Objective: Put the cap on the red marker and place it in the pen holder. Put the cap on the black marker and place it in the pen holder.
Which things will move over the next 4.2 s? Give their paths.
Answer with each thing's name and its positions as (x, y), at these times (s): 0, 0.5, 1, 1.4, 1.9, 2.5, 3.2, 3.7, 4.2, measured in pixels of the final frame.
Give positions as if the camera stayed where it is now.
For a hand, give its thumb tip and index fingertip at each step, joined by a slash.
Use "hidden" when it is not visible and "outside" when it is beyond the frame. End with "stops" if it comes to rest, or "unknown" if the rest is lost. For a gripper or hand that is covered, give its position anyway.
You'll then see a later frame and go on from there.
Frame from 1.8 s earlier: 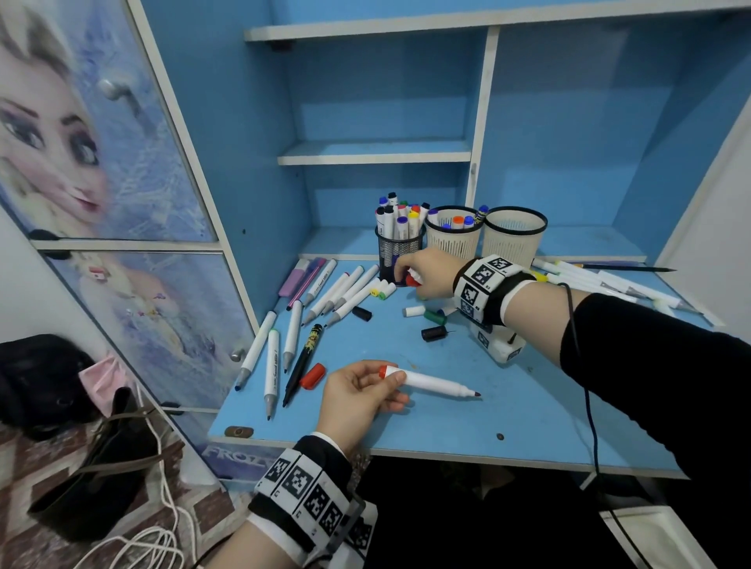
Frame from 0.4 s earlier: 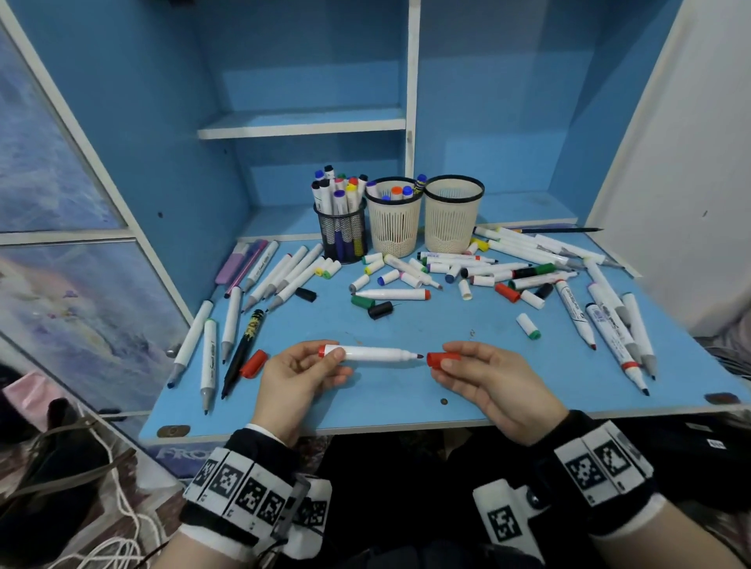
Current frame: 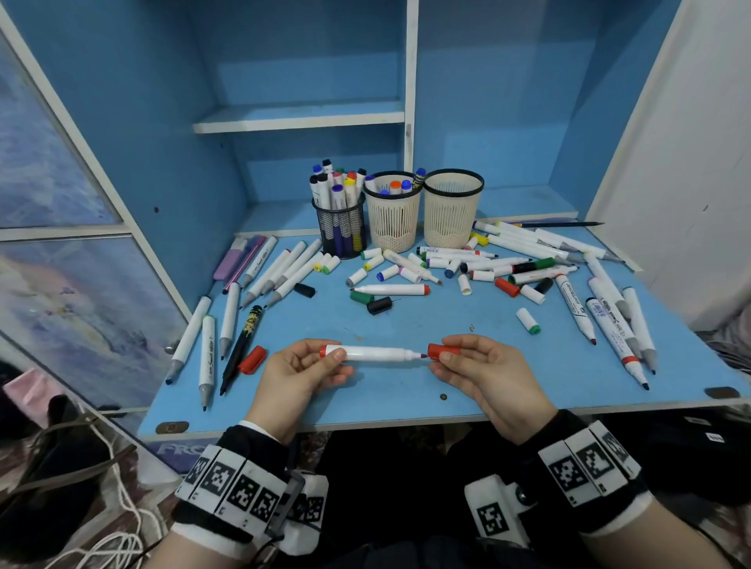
white marker with red end: (373, 353) (378, 366) (382, 373) (376, 370) (377, 292) (445, 129) (417, 147) hidden hidden
red marker cap: (442, 351) (437, 366) (434, 370) (426, 371) (411, 353) (403, 180) (403, 176) hidden hidden
black marker with gold label: (242, 348) (242, 348) (242, 348) (242, 348) (236, 354) (229, 360) (243, 266) (289, 272) (352, 381)
left hand: (338, 354)/(341, 347) (349, 375)/(355, 358) (359, 375)/(368, 368) (353, 370)/(363, 367) (330, 301)/(328, 283) (261, 313)/(252, 303) (252, 231)/(247, 220) (273, 243)/(268, 227) (311, 351)/(312, 343)
right hand: (442, 356)/(442, 344) (434, 371)/(429, 353) (429, 376)/(424, 359) (419, 379)/(410, 362) (387, 323)/(385, 314) (416, 161)/(466, 83) (418, 151)/(415, 127) (405, 193)/(398, 185) (380, 312)/(369, 312)

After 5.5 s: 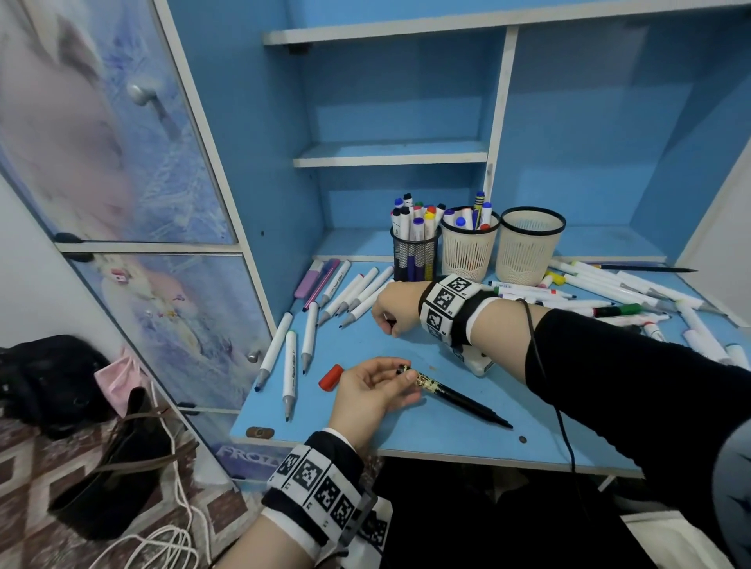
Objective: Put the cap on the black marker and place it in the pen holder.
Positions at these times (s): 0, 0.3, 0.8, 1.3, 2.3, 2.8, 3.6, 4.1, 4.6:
black marker with gold label: (458, 398) (456, 393) (445, 374) (442, 373) (444, 406) (463, 371) (456, 182) hidden hidden
slim black cap: (388, 320) (417, 322) (532, 342) (530, 394) (495, 408) (523, 371) (473, 207) hidden hidden
white marker with red band and black end: (724, 404) (724, 404) (724, 404) (724, 404) (724, 404) (724, 404) (724, 404) (724, 404) (701, 380)
left hand: (413, 374)/(412, 363) (406, 370)/(407, 361) (396, 363)/(394, 355) (391, 363)/(394, 354) (428, 392)/(416, 407) (421, 368)/(417, 363) (448, 156)/(451, 126) (458, 198)/(460, 192) (495, 243)/(499, 240)
right hand: (395, 330)/(390, 329) (415, 329)/(399, 312) (526, 349)/(509, 339) (509, 404)/(506, 383) (477, 408)/(466, 398) (499, 374)/(495, 359) (735, 377)/(723, 360) (742, 386)/(725, 366) (699, 403)/(672, 369)

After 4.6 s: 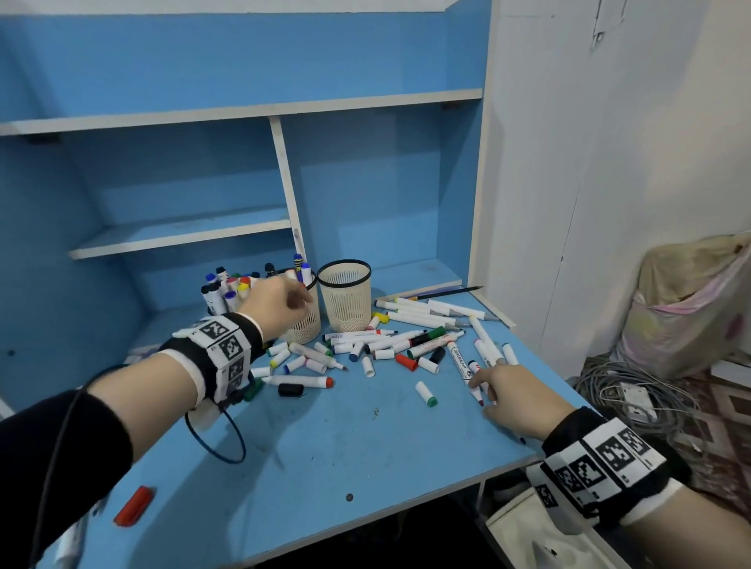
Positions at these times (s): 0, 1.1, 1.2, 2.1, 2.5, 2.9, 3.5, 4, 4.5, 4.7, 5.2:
white marker with red band and black end: (482, 382) (446, 380) (427, 381) (454, 360) (456, 362) (455, 363) (466, 359) (465, 360) (457, 360) (448, 352) (430, 347)
black marker cap: (419, 339) (419, 339) (419, 339) (419, 339) (419, 339) (419, 339) hidden hidden (384, 339) (377, 360) (364, 363)
red cap with clip: (134, 506) (134, 506) (134, 506) (131, 519) (177, 456) (243, 403) stops
left hand: (304, 303)/(310, 299) (208, 433)/(207, 418) (171, 467)/(173, 447) (114, 543)/(132, 493) (167, 470)/(177, 456) (291, 380)/(288, 367) (414, 338)/(417, 331) (417, 344)/(412, 340) (393, 348)/(385, 335) (382, 360)/(384, 357) (358, 355)/(367, 369)
right hand: (484, 403)/(464, 379) (446, 379)/(438, 372) (426, 379)/(420, 371) (454, 359)/(452, 350) (456, 359)/(456, 352) (456, 361)/(460, 352) (465, 358)/(471, 341) (464, 360)/(468, 341) (457, 359)/(463, 347) (450, 352)/(454, 341) (432, 348)/(433, 330)

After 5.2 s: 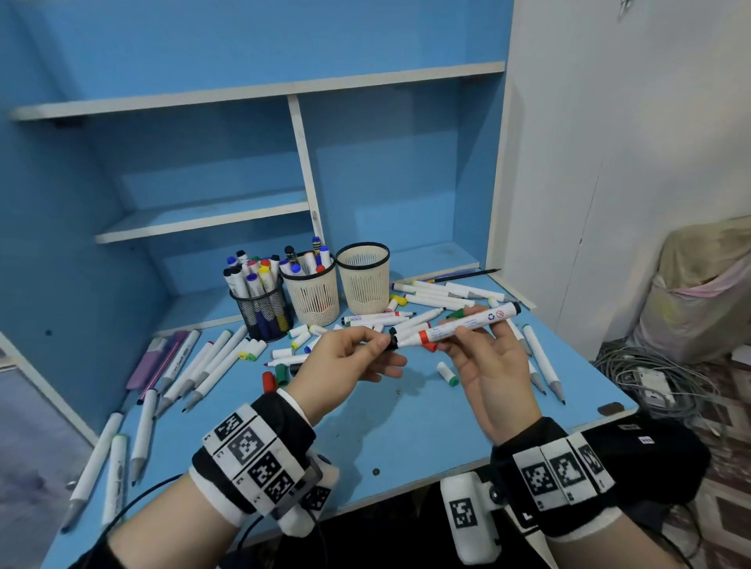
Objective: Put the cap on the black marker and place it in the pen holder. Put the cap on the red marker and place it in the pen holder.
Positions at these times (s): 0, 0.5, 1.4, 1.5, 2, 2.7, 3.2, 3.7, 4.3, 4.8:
white marker with red band and black end: (458, 325) (448, 351) (412, 310) (405, 314) (354, 286) (273, 231) (293, 230) hidden hidden hidden
black marker cap: (390, 341) (373, 350) (381, 334) (382, 332) (387, 323) (293, 261) (305, 260) hidden hidden hidden
printed white marker with red end: hidden hidden hidden hidden (482, 371) (490, 362) (459, 340) (419, 312) (442, 354) (446, 353)
left hand: (384, 334)/(393, 348) (386, 359)/(386, 344) (386, 325)/(390, 299) (382, 314)/(389, 283) (328, 258)/(331, 246) (260, 203)/(256, 201) (283, 205)/(283, 202) (303, 256)/(314, 255) (272, 362)/(270, 352) (292, 380)/(291, 363)
right hand: (461, 326)/(459, 309) (434, 354)/(443, 340) (411, 334)/(419, 317) (412, 336)/(410, 320) (435, 332)/(420, 312) (495, 341)/(477, 351) (462, 322)/(450, 325) (433, 322)/(417, 305) (457, 340)/(457, 335) (465, 344)/(464, 338)

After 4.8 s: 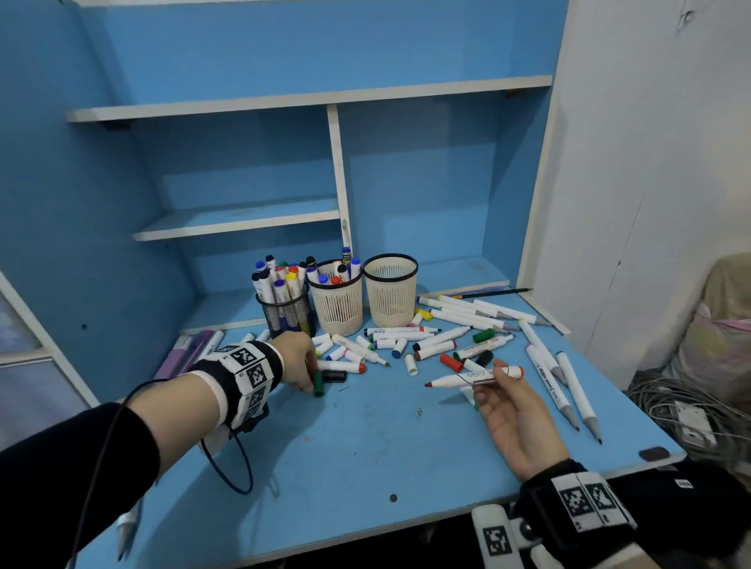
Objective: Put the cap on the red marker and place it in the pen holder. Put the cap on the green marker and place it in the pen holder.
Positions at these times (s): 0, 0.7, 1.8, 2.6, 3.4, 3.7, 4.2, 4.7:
printed white marker with red end: (474, 378) (498, 377) (488, 377) (497, 383) (462, 309) (349, 231) (325, 238) (330, 245)
red marker cap: (452, 363) (458, 366) (422, 384) (442, 385) (369, 307) (343, 279) (334, 274) (332, 270)
white cap with dark end: (476, 367) (476, 367) (476, 367) (476, 367) (476, 367) (476, 367) (459, 372) (441, 377)
left hand: (311, 390)/(311, 372) (449, 367)/(459, 366) (420, 388)/(426, 376) (439, 378)/(443, 389) (446, 324)/(448, 311) (346, 238)/(365, 190) (322, 232)/(329, 211) (327, 230)/(338, 198)
right hand: (494, 369)/(494, 363) (514, 369)/(518, 360) (505, 370)/(510, 364) (523, 394)/(513, 374) (482, 323)/(484, 298) (480, 324)/(463, 322) (454, 369)/(441, 344) (478, 347)/(469, 336)

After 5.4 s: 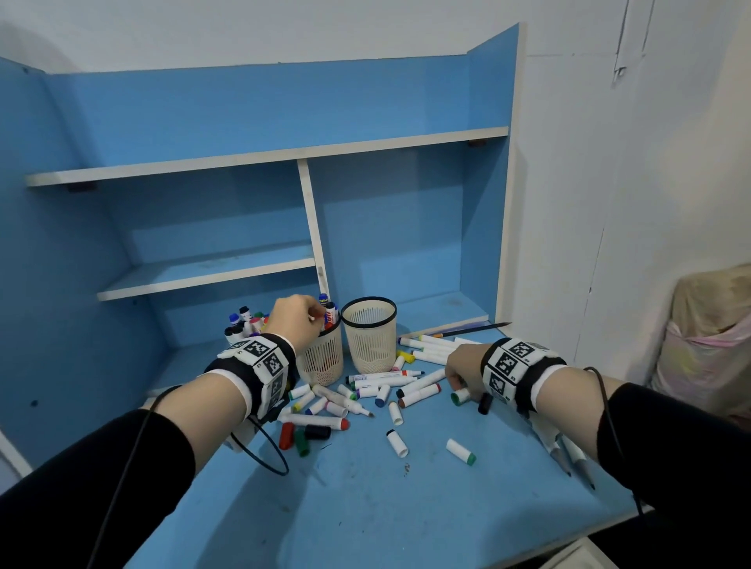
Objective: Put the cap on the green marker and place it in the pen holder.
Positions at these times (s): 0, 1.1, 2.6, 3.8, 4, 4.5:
white marker with green end: (464, 395) (482, 385) (475, 417) (455, 414) (450, 418) (439, 399)
green marker cap: (302, 441) (302, 441) (302, 441) (386, 445) (385, 439) (383, 424)
left hand: (317, 314)/(324, 312) (355, 480)/(348, 459) (316, 420)/(327, 417) (387, 448)/(388, 436) (388, 441)/(391, 425) (365, 421)/(383, 420)
right hand: (471, 396)/(458, 390) (496, 370)/(493, 354) (491, 404)/(491, 390) (476, 408)/(484, 376) (461, 414)/(478, 387) (444, 399)/(461, 374)

